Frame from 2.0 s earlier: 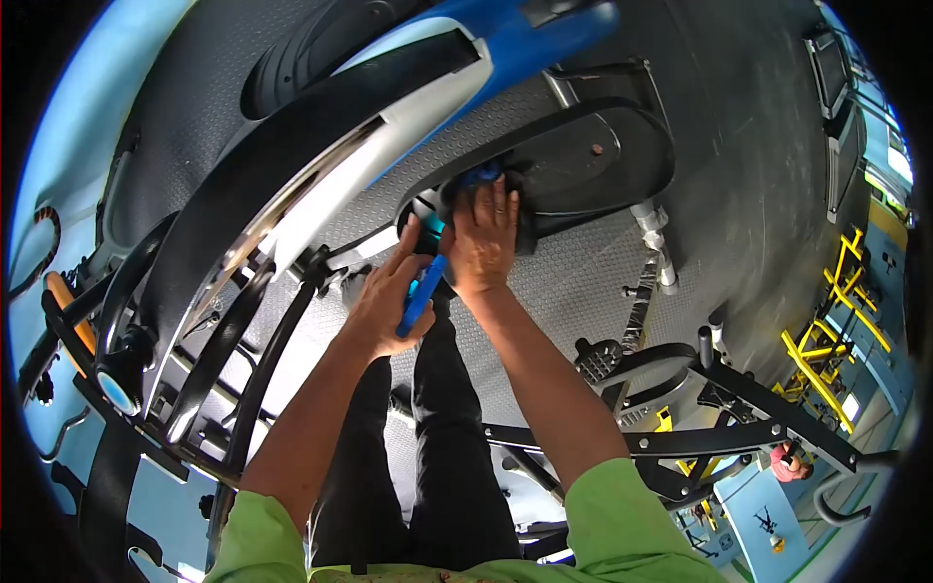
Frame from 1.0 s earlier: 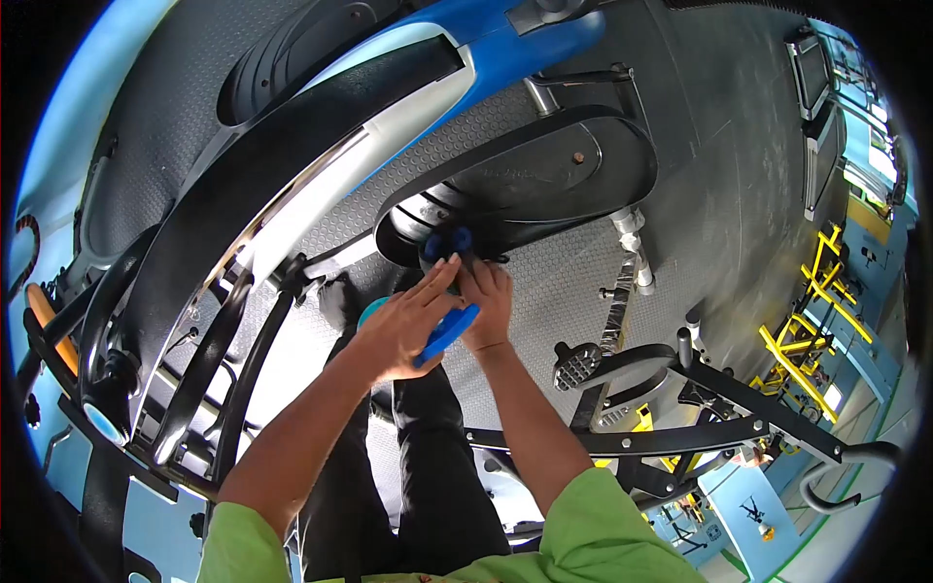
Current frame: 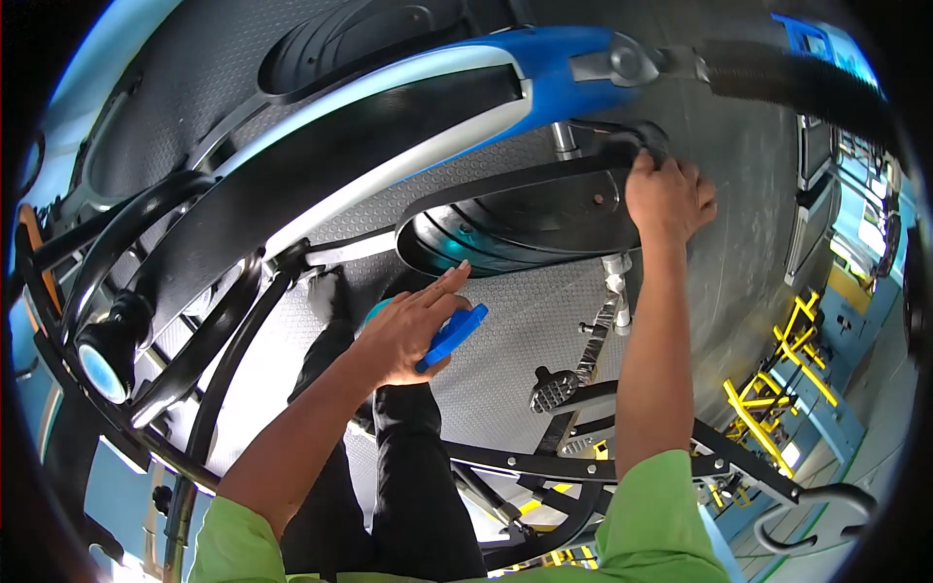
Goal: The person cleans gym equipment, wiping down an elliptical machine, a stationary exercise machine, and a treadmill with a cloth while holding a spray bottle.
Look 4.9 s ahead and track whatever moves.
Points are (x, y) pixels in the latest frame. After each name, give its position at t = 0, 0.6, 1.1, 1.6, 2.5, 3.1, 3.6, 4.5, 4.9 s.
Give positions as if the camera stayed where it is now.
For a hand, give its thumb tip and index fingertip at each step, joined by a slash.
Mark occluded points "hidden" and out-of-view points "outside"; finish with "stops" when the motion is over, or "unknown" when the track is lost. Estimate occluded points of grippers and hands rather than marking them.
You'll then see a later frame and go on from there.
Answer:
teal spray bottle with blue trigger: (430, 335) (355, 321) (329, 348) (339, 354) (444, 336) (325, 343) (330, 336) (343, 370) (403, 535)
blue and dark gray cloth: (636, 149) (523, 193) (498, 293) (482, 288) (547, 241) (394, 254) (368, 229) (359, 300) (433, 478)
left hand: (437, 353)/(466, 310) (359, 328)/(365, 280) (336, 339)/(322, 298) (349, 350)/(344, 303) (446, 338)/(454, 285) (330, 335)/(316, 300) (338, 332)/(324, 296) (350, 367)/(346, 324) (408, 537)/(437, 501)
right hand: (628, 157)/(642, 161) (427, 199)/(447, 193) (458, 322)/(459, 308) (545, 293)/(526, 264) (567, 242)/(545, 244) (356, 254)/(364, 242) (345, 270)/(359, 233) (371, 299)/(372, 275) (446, 483)/(442, 454)

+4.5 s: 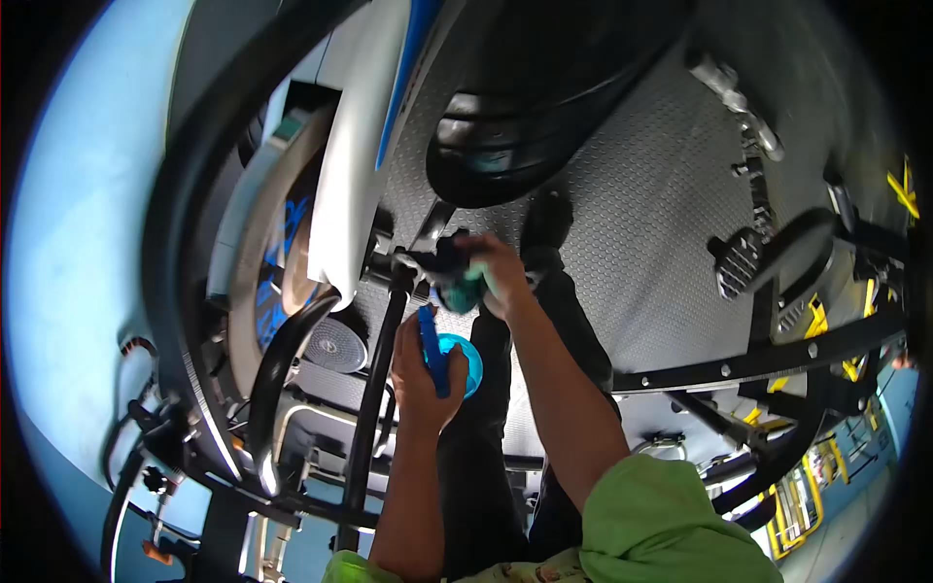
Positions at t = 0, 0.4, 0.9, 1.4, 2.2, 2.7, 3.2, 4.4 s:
teal spray bottle with blue trigger: (448, 360) (532, 554) outside hidden hidden hidden hidden hidden
blue and dark gray cloth: (456, 273) (553, 476) (811, 554) hidden hidden hidden hidden hidden
left hand: (457, 353)/(426, 310) (543, 553)/(573, 502) outside/(783, 580) unknown
right hand: (468, 264)/(455, 240) (581, 476)/(553, 441) (813, 545)/(838, 525) unknown

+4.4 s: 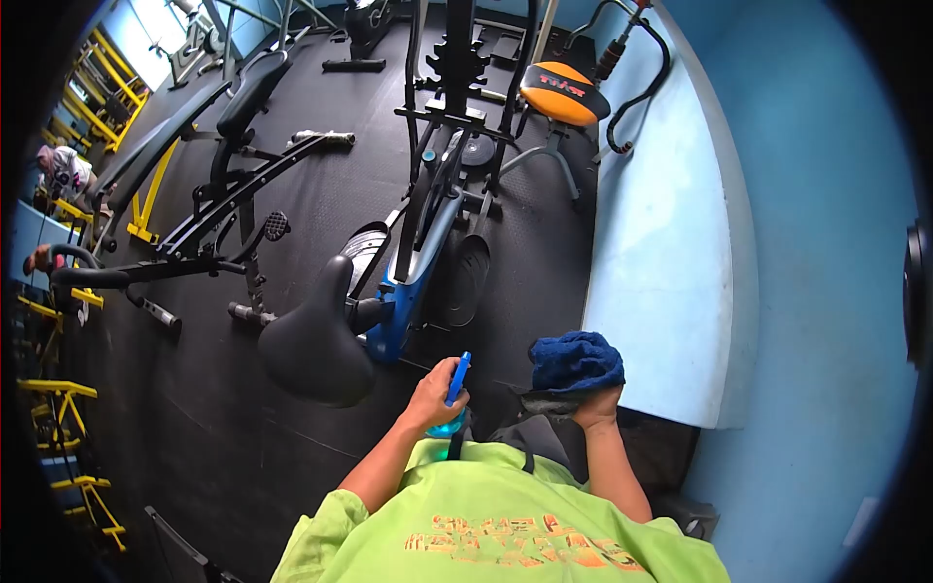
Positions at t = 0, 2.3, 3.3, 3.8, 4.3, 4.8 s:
teal spray bottle with blue trigger: (452, 404) (461, 300) (459, 295) (453, 327) (444, 340) (433, 366)
blue and dark gray cloth: (573, 369) (439, 243) (456, 222) (426, 264) (409, 320) (401, 327)
left hand: (464, 394)/(464, 366) (462, 295)/(452, 287) (462, 290)/(451, 281) (454, 321)/(441, 313) (445, 332)/(430, 326) (437, 358)/(422, 355)
right hand: (609, 352)/(579, 340) (434, 236)/(437, 225) (451, 223)/(453, 213) (417, 273)/(421, 250) (403, 319)/(399, 303) (399, 338)/(397, 314)

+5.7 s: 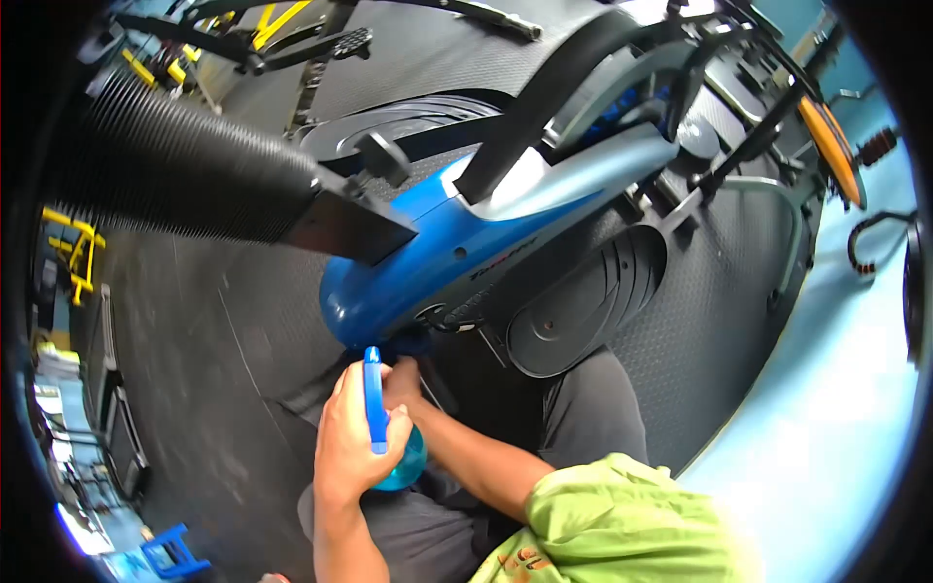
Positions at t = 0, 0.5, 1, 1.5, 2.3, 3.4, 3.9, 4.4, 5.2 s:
teal spray bottle with blue trigger: (388, 433) (390, 437) (377, 457) (393, 454) (449, 421) (492, 391) (512, 428) (519, 421) (522, 397)
blue and dark gray cloth: (404, 347) (404, 337) (494, 277) (500, 282) (592, 195) (671, 238) (634, 254) (637, 279) (545, 317)
left hand: (398, 411)/(381, 373) (400, 417)/(384, 380) (385, 442)/(370, 402) (403, 439)/(391, 401) (462, 412)/(456, 371) (499, 378)/(498, 334) (526, 431)/(522, 388) (543, 413)/(539, 385) (549, 397)/(542, 366)
right hand: (399, 344)/(379, 337) (421, 314)/(407, 305) (470, 262)/(492, 257) (502, 271)/(486, 261) (584, 183)/(616, 186) (697, 216)/(693, 204) (606, 275)/(620, 250) (613, 307)/(624, 280) (517, 387)/(512, 363)

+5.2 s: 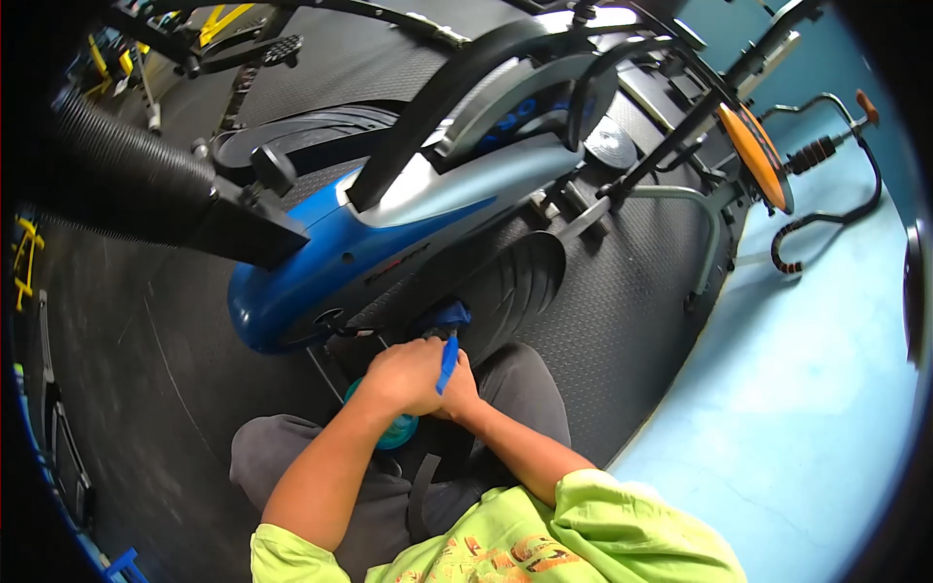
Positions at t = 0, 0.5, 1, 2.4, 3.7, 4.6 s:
teal spray bottle with blue trigger: (414, 396) (418, 407) (427, 403) (427, 381) (384, 366) (344, 402)
blue and dark gray cloth: (442, 321) (474, 344) (522, 320) (541, 253) (441, 275) (492, 384)
left hand: (440, 396)/(432, 367) (438, 397)/(430, 366) (446, 394)/(441, 364) (450, 381)/(446, 351) (408, 360)/(397, 327) (358, 386)/(341, 354)
right hand: (418, 389)/(411, 366) (464, 397)/(460, 382) (505, 373)/(493, 356) (507, 269)/(533, 244) (427, 318)/(429, 307) (502, 389)/(501, 380)

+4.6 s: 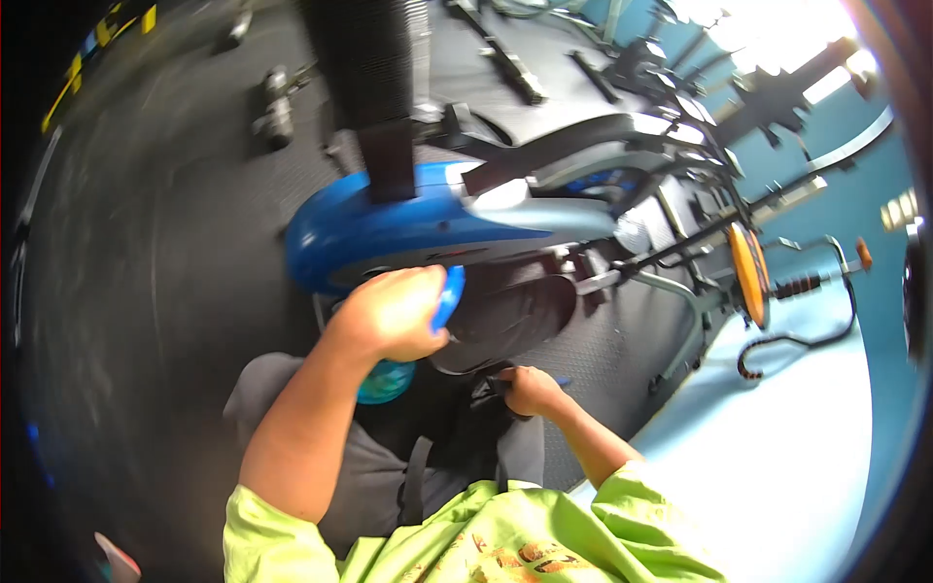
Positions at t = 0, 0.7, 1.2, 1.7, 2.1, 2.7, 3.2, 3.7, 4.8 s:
teal spray bottle with blue trigger: (408, 343) (525, 342) (538, 318) (527, 299) (516, 302) (515, 350) (525, 307) (517, 283) (503, 306)
blue and dark gray cloth: (499, 386) (620, 338) (578, 282) (587, 282) (575, 286) (635, 284) (587, 250) (612, 236) (678, 232)
left hand: (431, 331)/(424, 299) (533, 339)/(547, 307) (541, 326)/(545, 301) (532, 308)/(533, 287) (525, 310)/(523, 285) (519, 351)/(536, 315) (531, 322)/(531, 282) (524, 299)/(527, 265) (512, 316)/(526, 276)
right hand: (507, 391)/(505, 385) (612, 356)/(618, 347) (594, 274)/(595, 273) (574, 283)/(584, 274) (575, 278)/(579, 277) (658, 275)/(660, 274) (578, 234)/(582, 231) (599, 239)/(607, 224) (687, 244)/(699, 233)

